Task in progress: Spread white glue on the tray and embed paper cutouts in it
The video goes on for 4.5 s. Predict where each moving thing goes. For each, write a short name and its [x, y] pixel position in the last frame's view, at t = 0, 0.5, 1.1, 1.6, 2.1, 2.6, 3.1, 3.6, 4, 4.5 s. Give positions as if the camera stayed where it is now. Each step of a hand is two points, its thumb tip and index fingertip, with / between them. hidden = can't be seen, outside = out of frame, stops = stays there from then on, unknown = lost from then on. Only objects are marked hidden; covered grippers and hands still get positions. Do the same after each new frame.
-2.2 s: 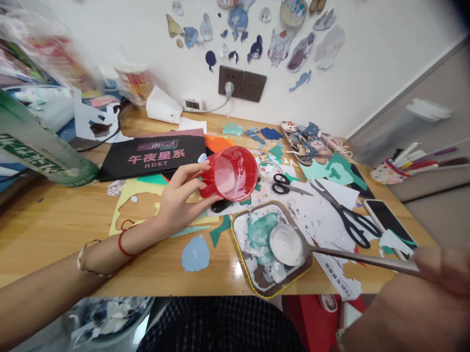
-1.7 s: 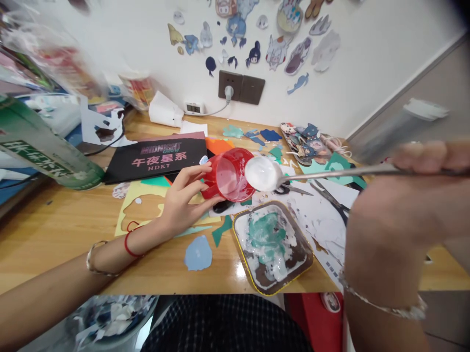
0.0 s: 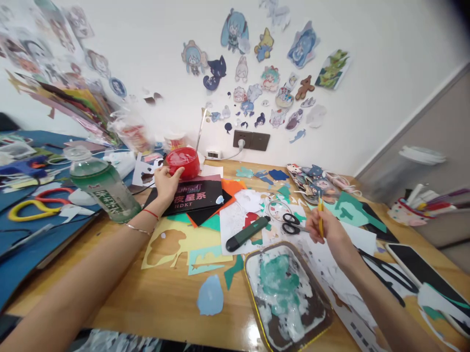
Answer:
yellow-rimmed tray: [285, 293] [286, 297] [274, 297] [271, 290] [266, 293] stops
yellow tweezers: [321, 217] [341, 266] [312, 274] [279, 261] [282, 260] [290, 270] [323, 266] [299, 323] [287, 300] [272, 297]
large jagged teal paper cutout: [279, 280] [279, 280] [279, 280] [279, 280] [279, 280] [266, 282] [291, 264] [272, 294] [270, 293] [268, 295]
right hand: [316, 209]/[317, 222] [337, 270]/[340, 286] [318, 277]/[318, 290] [290, 265]/[280, 260] [291, 260]/[286, 262] [298, 266]/[295, 270] [334, 273]/[329, 269] [316, 325]/[300, 318] [306, 305]/[291, 301] [297, 300]/[275, 295]

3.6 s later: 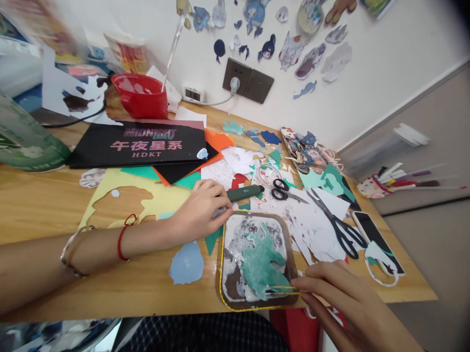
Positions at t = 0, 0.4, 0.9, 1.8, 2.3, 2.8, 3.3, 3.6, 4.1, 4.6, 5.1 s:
yellow-rimmed tray: [258, 260] [258, 260] [258, 260] [258, 260] [258, 260] [258, 260] [258, 260] [258, 260] [258, 260] [269, 258] [279, 264]
yellow tweezers: [290, 289] [277, 267] [261, 263] [256, 267] [263, 264] [289, 270] [293, 260] [290, 249] [289, 248] [317, 243] [281, 270]
large jagged teal paper cutout: [263, 262] [261, 261] [258, 263] [258, 264] [259, 263] [260, 264] [257, 263] [257, 264] [252, 267] [274, 251] [254, 250]
left hand: [233, 209]/[229, 214] [234, 209]/[229, 214] [233, 209]/[229, 214] [233, 209]/[229, 213] [232, 210]/[228, 213] [233, 209]/[229, 213] [233, 209]/[229, 213] [232, 209]/[229, 213] [233, 208]/[225, 216] [231, 204]/[219, 212] [232, 204]/[219, 212]
right hand: [309, 292]/[292, 285] [299, 272]/[281, 267] [288, 267]/[265, 262] [286, 269]/[260, 262] [292, 268]/[270, 261] [312, 276]/[294, 265] [313, 268]/[301, 259] [303, 254]/[294, 250] [294, 247]/[287, 248] [323, 244]/[320, 243] [298, 268]/[282, 265]

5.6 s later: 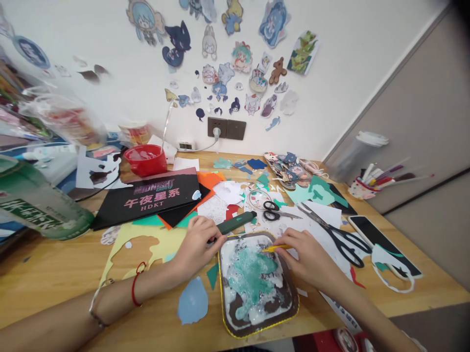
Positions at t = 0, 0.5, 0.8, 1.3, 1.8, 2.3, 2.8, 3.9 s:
yellow tweezers: [273, 249] [274, 250] [286, 249] [314, 169] [282, 144] [272, 149] [263, 149] [250, 159]
large jagged teal paper cutout: [252, 277] [250, 281] [258, 276] [278, 178] [256, 155] [250, 160] [243, 159] [235, 176]
left hand: [226, 235]/[216, 245] [227, 236]/[218, 246] [227, 235]/[217, 246] [226, 225]/[225, 230] [225, 174]/[224, 170] [228, 180]/[226, 179] [231, 183]/[230, 179] [227, 181]/[225, 182]
right hand: [278, 247]/[274, 249] [273, 248]/[272, 253] [283, 247]/[283, 254] [311, 168]/[309, 171] [278, 143]/[278, 144] [267, 147]/[269, 150] [259, 148]/[261, 151] [247, 169]/[248, 164]

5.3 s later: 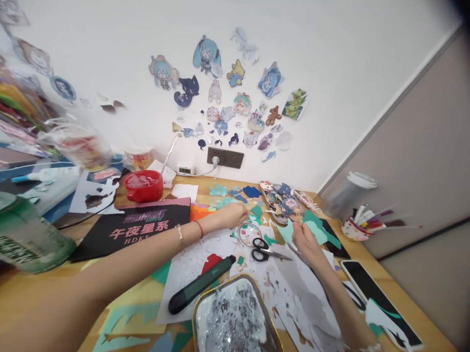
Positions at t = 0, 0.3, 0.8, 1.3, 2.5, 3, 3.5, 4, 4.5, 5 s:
yellow tweezers: [300, 223] [293, 224] [295, 231] [298, 234] [286, 243] [267, 243] [263, 255] [281, 278] [269, 286] [283, 291]
green leaf-shaped paper cutout: hidden hidden hidden hidden hidden hidden hidden hidden [241, 285] [240, 311]
rounded white paper template: hidden hidden hidden [265, 221] [257, 250] [247, 262] [244, 283] [243, 273] hidden hidden
left hand: [249, 219]/[247, 217] [259, 219]/[257, 215] [261, 227]/[259, 224] [266, 227]/[264, 224] [254, 246]/[251, 234] [242, 256]/[240, 256] [239, 274]/[242, 278] [239, 267]/[232, 264] [242, 281]/[233, 273] [247, 303]/[239, 293]
right hand: [295, 222]/[294, 232] [289, 223]/[290, 235] [290, 228]/[290, 239] [292, 230]/[293, 240] [264, 254]/[267, 245] [250, 252]/[260, 253] [245, 267]/[260, 267] [274, 281]/[280, 281] [238, 290]/[257, 296] [246, 306]/[276, 308]

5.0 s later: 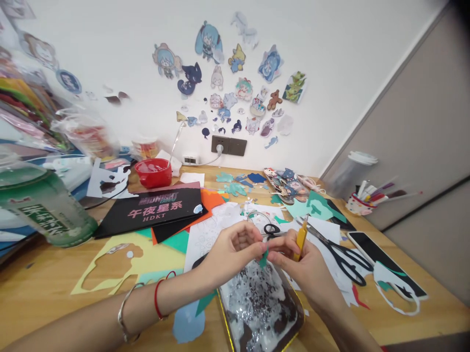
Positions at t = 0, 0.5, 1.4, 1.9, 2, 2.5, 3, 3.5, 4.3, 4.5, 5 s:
yellow tweezers: [301, 238] [301, 236] [304, 241] [300, 240] [299, 240] [331, 237] [341, 248] [274, 243] [288, 236] [291, 235] [301, 240]
green leaf-shaped paper cutout: [264, 257] [268, 256] [266, 257] [266, 249] [267, 249] [261, 238] [252, 243] [248, 274] [240, 286] stops
rounded white paper template: hidden hidden hidden [273, 254] [274, 254] [296, 252] [327, 280] hidden hidden hidden hidden
left hand: [270, 247]/[261, 243] [275, 263]/[267, 252] [266, 260]/[266, 259] [262, 253]/[250, 247] [261, 252]/[248, 245] [249, 235]/[237, 227] [242, 233]/[237, 223] [243, 258]/[243, 246] [234, 238]/[225, 238] [236, 242]/[227, 242] [261, 251]/[256, 258]
right hand: [269, 252]/[296, 254] [271, 251]/[295, 254] [272, 253]/[299, 259] [279, 250]/[294, 262] [281, 250]/[294, 261] [313, 245]/[326, 255] [332, 263]/[343, 267] [257, 259]/[271, 259] [269, 249]/[276, 253] [287, 249]/[290, 245] [283, 245]/[296, 253]

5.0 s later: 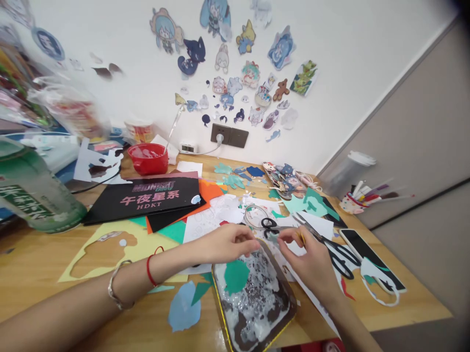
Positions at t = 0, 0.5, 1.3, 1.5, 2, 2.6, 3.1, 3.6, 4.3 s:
yellow tweezers: [300, 236] [308, 245] [311, 247] [315, 243] [345, 243] [299, 249] [270, 249] [256, 184] [282, 198]
pale mint paper cutout: [270, 235] [272, 255] [275, 253] [272, 251] [267, 235] [271, 267] [264, 264] [270, 263] [270, 263]
small white paper template: hidden hidden hidden [275, 253] [304, 257] hidden hidden hidden hidden
left hand: [262, 245]/[255, 252] [266, 252]/[263, 255] [268, 257]/[264, 263] [263, 248]/[264, 257] [250, 225]/[249, 232] [259, 256]/[251, 263] [253, 237]/[247, 245] [249, 227]/[242, 235] [249, 212]/[250, 211]
right hand: [282, 240]/[295, 248] [276, 253]/[300, 259] [276, 259]/[305, 265] [281, 257]/[306, 261] [312, 253]/[335, 259] [279, 259]/[290, 258] [271, 267]/[275, 265] [250, 190]/[252, 187] [262, 205]/[280, 208]

